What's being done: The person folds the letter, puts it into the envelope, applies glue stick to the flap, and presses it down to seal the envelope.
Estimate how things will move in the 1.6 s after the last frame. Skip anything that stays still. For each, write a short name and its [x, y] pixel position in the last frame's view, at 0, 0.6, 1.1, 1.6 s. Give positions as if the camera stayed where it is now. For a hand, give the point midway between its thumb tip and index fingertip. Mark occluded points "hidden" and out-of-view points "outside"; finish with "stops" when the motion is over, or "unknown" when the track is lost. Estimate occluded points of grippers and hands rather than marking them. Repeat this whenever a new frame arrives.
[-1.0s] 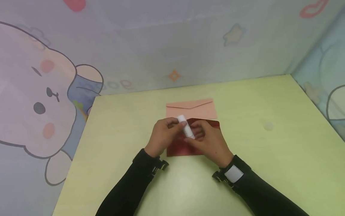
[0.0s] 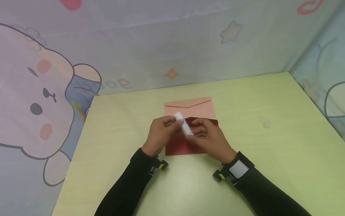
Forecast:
white glue stick: [184, 124] [184, 122] [187, 122] [201, 115]
left hand: [187, 121] [186, 120] [189, 119] [180, 135]
right hand: [193, 129] [194, 130] [195, 124] [203, 114]

